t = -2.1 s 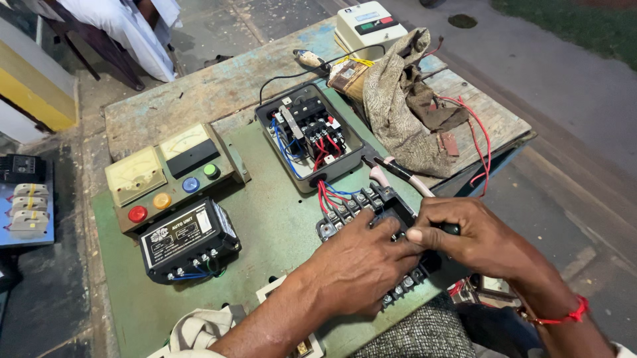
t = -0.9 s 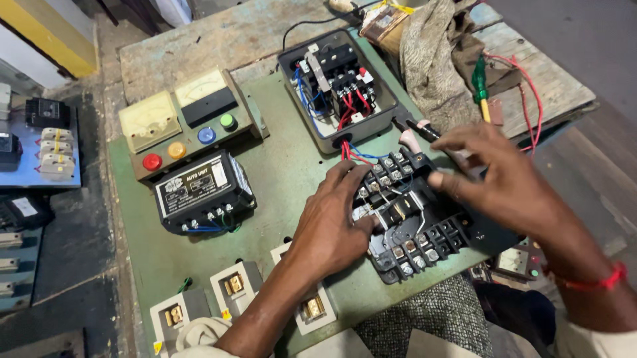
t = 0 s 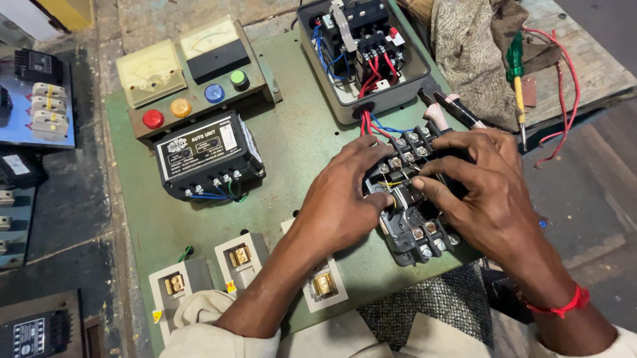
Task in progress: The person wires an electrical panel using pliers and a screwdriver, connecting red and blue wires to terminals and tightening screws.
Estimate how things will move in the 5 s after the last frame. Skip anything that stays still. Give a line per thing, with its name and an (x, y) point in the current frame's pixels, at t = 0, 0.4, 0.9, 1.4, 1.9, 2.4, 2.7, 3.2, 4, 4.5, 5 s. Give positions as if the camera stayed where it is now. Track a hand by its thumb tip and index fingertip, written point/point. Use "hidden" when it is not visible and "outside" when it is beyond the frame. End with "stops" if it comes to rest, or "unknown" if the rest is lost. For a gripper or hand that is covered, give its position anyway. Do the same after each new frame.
green-handled screwdriver with yellow shaft: (518, 84) (518, 84) (518, 84) (518, 84) (518, 84) (518, 84) (518, 84) (518, 84) (527, 90) (525, 119) (522, 163)
left hand: (385, 202)/(387, 148) (391, 199)/(386, 148) (385, 206)/(400, 168) (386, 258)/(394, 206) (404, 270)/(399, 205) (399, 261)/(389, 183) (396, 260)/(387, 185) (406, 264)/(388, 182) (416, 266)/(388, 189) (373, 295)/(339, 220) (336, 305)/(289, 210)
right hand: (420, 187)/(428, 171) (422, 191)/(423, 172) (435, 236)/(422, 207) (439, 245)/(425, 218) (427, 245)/(434, 190) (429, 242)/(423, 196) (430, 242)/(431, 205) (467, 219)/(469, 200) (524, 114)/(531, 110) unknown

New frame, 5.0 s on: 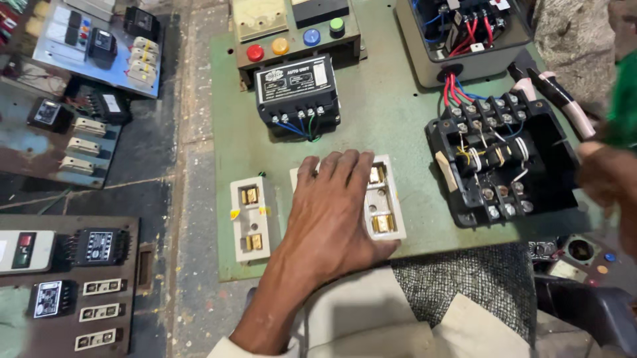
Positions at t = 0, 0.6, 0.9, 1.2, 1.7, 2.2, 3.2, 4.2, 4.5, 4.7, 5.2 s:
green-handled screwdriver with yellow shaft: (623, 134) (514, 145) (449, 129) (396, 117) (253, 158) (253, 158) (253, 158) (253, 158) (253, 158) (499, 179) (461, 171)
white porcelain fuse carrier with copper blades: hidden hidden hidden hidden hidden (502, 171) (504, 189) outside (605, 191) (599, 153) (576, 144)
left hand: (389, 245)/(362, 151) (451, 217)/(450, 152) (446, 184)/(472, 119) (500, 176)/(536, 105) (550, 153)/(573, 121) (480, 164)/(491, 152) (471, 193)/(478, 173) outside (555, 187)/(548, 99) (467, 183)/(501, 134) (430, 160)/(465, 121)
right hand: (596, 162)/(602, 143) (508, 161)/(515, 131) (481, 159)/(481, 123) (528, 163)/(540, 114) (563, 163)/(556, 141) (531, 173)/(526, 163) (482, 203)/(511, 185) outside (580, 224)/outside (588, 177)/outside (561, 167)/(616, 123)

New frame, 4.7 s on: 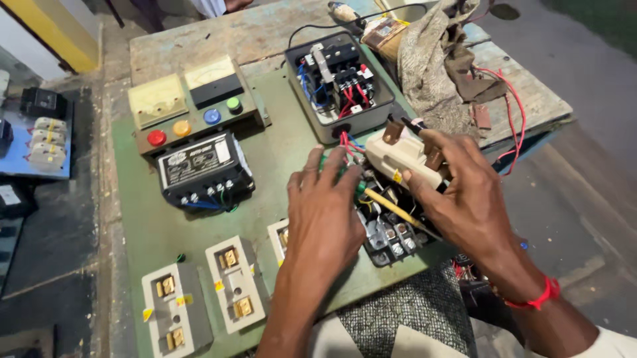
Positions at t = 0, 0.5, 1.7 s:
green-handled screwdriver with yellow shaft: (373, 195) (351, 197) (282, 207)
white porcelain fuse carrier with copper blades: (404, 159) (397, 157) (295, 201)
left hand: (345, 203)/(354, 161) (320, 194)/(334, 158) (262, 186)/(270, 169)
right hand: (410, 176)/(425, 130) (400, 174)/(416, 139) (302, 198)/(309, 188)

